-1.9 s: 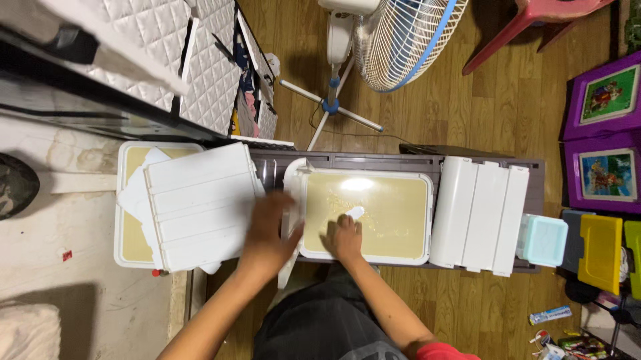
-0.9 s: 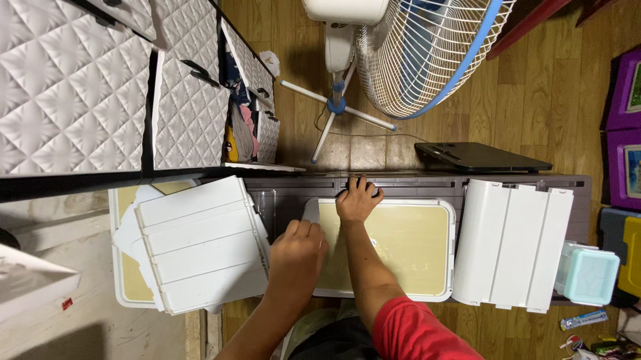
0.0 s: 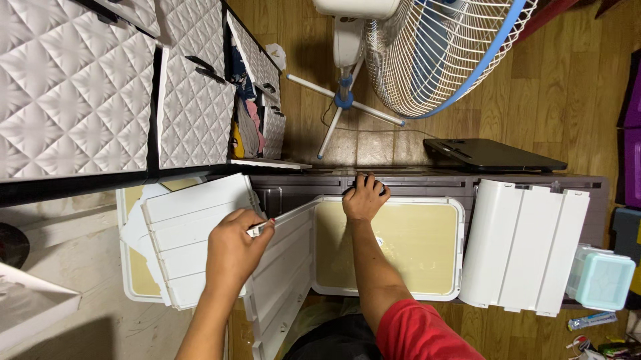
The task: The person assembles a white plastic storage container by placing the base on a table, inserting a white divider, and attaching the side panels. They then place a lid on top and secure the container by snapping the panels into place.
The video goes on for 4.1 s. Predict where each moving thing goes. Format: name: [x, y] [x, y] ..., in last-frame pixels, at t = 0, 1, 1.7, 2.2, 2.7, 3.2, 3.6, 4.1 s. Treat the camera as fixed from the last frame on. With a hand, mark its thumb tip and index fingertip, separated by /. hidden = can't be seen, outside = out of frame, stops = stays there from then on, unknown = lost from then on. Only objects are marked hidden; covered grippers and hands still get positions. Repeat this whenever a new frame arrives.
white ribbed side panel with curved edge: [280, 272] [304, 262] [302, 289] [311, 288] outside outside outside outside
beige base panel with white rim: [387, 247] [387, 247] [387, 247] [391, 253] [324, 270] [358, 269] [352, 282] [337, 313]
left hand: [272, 223]/[261, 225] [317, 242]/[307, 251] [286, 222]/[306, 220] [324, 247]/[318, 241] [317, 273]/[317, 261] [380, 346]/[373, 328] [380, 347]/[370, 337] [351, 351]/[338, 346]
right hand: [354, 189]/[360, 176] [355, 189]/[360, 178] [355, 188]/[364, 174] [296, 319]/[307, 266] outside/[519, 348] outside outside [374, 339]/[401, 327]

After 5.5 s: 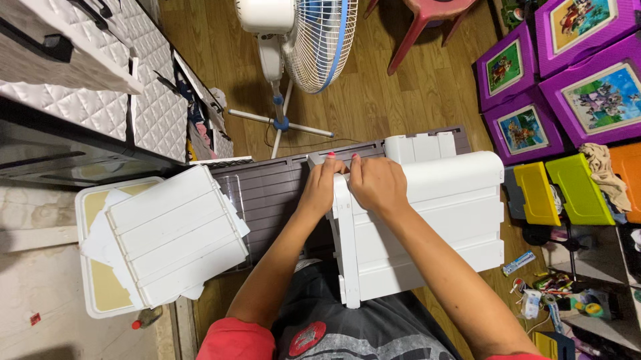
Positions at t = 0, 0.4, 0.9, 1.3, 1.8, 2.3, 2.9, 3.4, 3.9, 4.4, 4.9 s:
white ribbed side panel with curved edge: [421, 225] [439, 238] [454, 247] [437, 228] [375, 142] [377, 140] [387, 147] [362, 133] [363, 151] [358, 161] [346, 157]
beige base panel with white rim: [339, 228] [349, 239] [357, 244] [349, 241] [320, 206] [331, 209] [328, 203] [305, 202] [310, 244] [294, 249] [283, 245]
left hand: [329, 156]/[340, 180] [332, 161]/[349, 190] [345, 165]/[359, 192] [333, 148]/[342, 174] [270, 131]/[280, 144] [300, 161]/[295, 159] [374, 247]/[377, 225] [362, 252]/[365, 244] [295, 236]/[274, 193] [271, 235]/[248, 188] [264, 243]/[248, 194]
right hand: [353, 158]/[360, 181] [369, 167]/[375, 190] [380, 172]/[382, 195] [357, 160]/[363, 179] [391, 150]/[389, 140] [382, 176]/[376, 171] [378, 174]/[370, 170] [352, 172]/[344, 170] [309, 201]/[307, 188] [294, 211]/[292, 194] [292, 215]/[288, 202]

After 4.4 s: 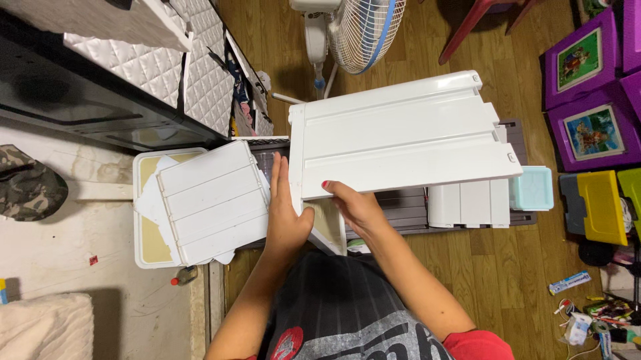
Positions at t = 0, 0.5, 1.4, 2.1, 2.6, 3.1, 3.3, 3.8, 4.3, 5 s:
white ribbed side panel with curved edge: [401, 138] [392, 135] [401, 136] [409, 148] [377, 115] [389, 140] [388, 157] [383, 179] [336, 215] [298, 221]
beige base panel with white rim: [324, 222] [315, 219] [326, 218] [328, 157] [345, 188] [326, 206] [306, 191] [301, 175] [297, 134] [363, 168]
thin metal pick tool: hidden hidden hidden hidden hidden hidden [486, 91] [461, 156] [428, 241] [478, 173]
left hand: [302, 207]/[285, 156] [294, 213]/[283, 164] [308, 218]/[298, 169] [350, 201]/[354, 158] [326, 197]/[309, 153] [317, 206]/[292, 166] [306, 207]/[294, 163] [286, 156]/[275, 128] [260, 158]/[232, 167] [325, 121]/[309, 108]
right hand: [327, 185]/[326, 169] [324, 190]/[321, 177] [342, 202]/[340, 190] [372, 215]/[364, 195] [417, 186]/[417, 183] [425, 147]/[423, 151] [478, 101]/[472, 110] [459, 166]/[453, 172] [406, 242]/[405, 246] [464, 170]/[444, 170]

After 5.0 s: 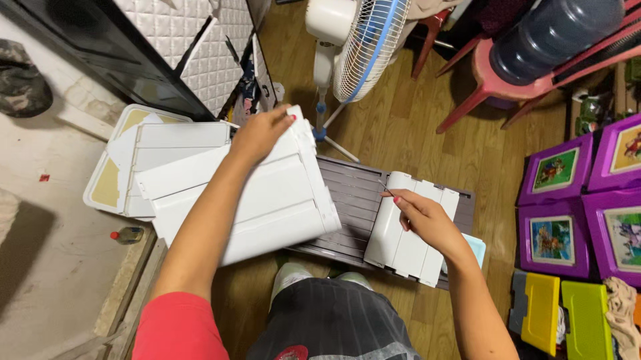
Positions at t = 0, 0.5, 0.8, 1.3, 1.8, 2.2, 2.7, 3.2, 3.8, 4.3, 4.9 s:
white ribbed side panel with curved edge: [240, 200] [266, 213] [266, 218] [267, 221] [276, 221] [281, 219] [289, 214] [298, 218] [294, 217] [289, 219] [288, 223]
beige base panel with white rim: [316, 175] [351, 211] [350, 219] [356, 223] [368, 226] [373, 225] [384, 223] [394, 219] [392, 222] [380, 216] [381, 220]
thin metal pick tool: [389, 194] [365, 173] [359, 176] [360, 180] [376, 183] [384, 182] [393, 183] [399, 191] [398, 189] hidden hidden
left hand: [292, 120]/[286, 108] [345, 159]/[336, 168] [347, 165]/[340, 178] [357, 168]/[341, 182] [368, 169]/[348, 184] [377, 168]/[354, 183] [387, 168]/[365, 185] [401, 172]/[377, 193] [401, 172]/[378, 192] [382, 168]/[364, 186] [376, 169]/[356, 186]
right hand: [396, 201]/[382, 198] [377, 180]/[368, 171] [370, 180]/[356, 172] [374, 185]/[358, 177] [391, 188]/[373, 181] [397, 186]/[380, 180] [404, 190]/[390, 184] [428, 208]/[401, 189] [423, 205]/[399, 185] [428, 165]/[434, 183] [363, 144]/[371, 171]

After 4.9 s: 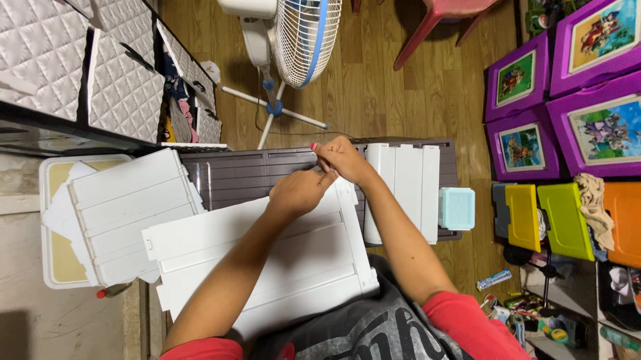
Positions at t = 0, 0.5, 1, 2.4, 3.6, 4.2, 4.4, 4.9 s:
white ribbed side panel with curved edge: [258, 262] [254, 270] [262, 264] [262, 260] [245, 248] [255, 279] [253, 280] [241, 244]
beige base panel with white rim: [356, 225] [348, 228] [358, 231] [302, 173] [328, 166] [312, 172] [334, 172] [336, 229]
left hand: [335, 173]/[320, 192] [330, 191]/[315, 205] [340, 188]/[319, 202] [350, 189]/[338, 192] [349, 193]/[326, 198] [339, 211]/[331, 195] [336, 217]/[331, 199] [310, 216]/[306, 216]
right hand: [314, 145]/[331, 172] [307, 151]/[326, 178] [320, 142]/[329, 172] [326, 149]/[353, 155] [345, 162]/[336, 163] [332, 182]/[332, 169] [329, 184]/[349, 150] [312, 202]/[323, 192]

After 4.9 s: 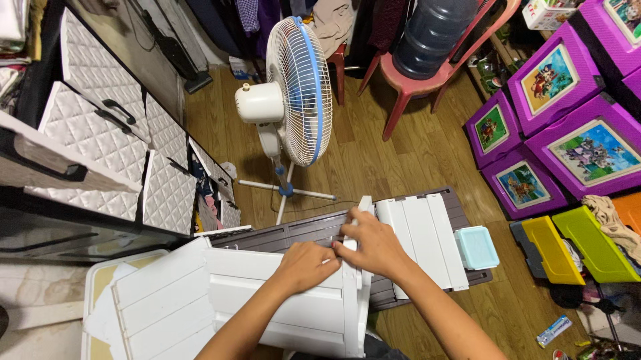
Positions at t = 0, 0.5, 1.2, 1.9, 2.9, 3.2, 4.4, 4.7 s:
white ribbed side panel with curved edge: [280, 300] [260, 250] [265, 226] [258, 224] [267, 236] [269, 238] [262, 279] [254, 286]
beige base panel with white rim: [363, 270] [366, 225] [356, 253] [347, 246] [314, 288] [317, 296] [341, 263] [325, 255]
thin metal pick tool: hidden [326, 254] [319, 235] [308, 231] hidden hidden hidden hidden
left hand: [337, 263]/[332, 266] [323, 227]/[312, 245] [317, 209]/[305, 226] [299, 200]/[294, 219] [267, 314]/[254, 292] [274, 325]/[260, 301] [287, 308]/[305, 311] [282, 304]/[308, 308]
right hand: [337, 248]/[344, 238] [319, 241]/[331, 246] [307, 221]/[315, 231] [293, 213]/[307, 226] [357, 224]/[352, 246] [348, 220]/[355, 231] [267, 249]/[274, 231] [254, 250]/[266, 230]

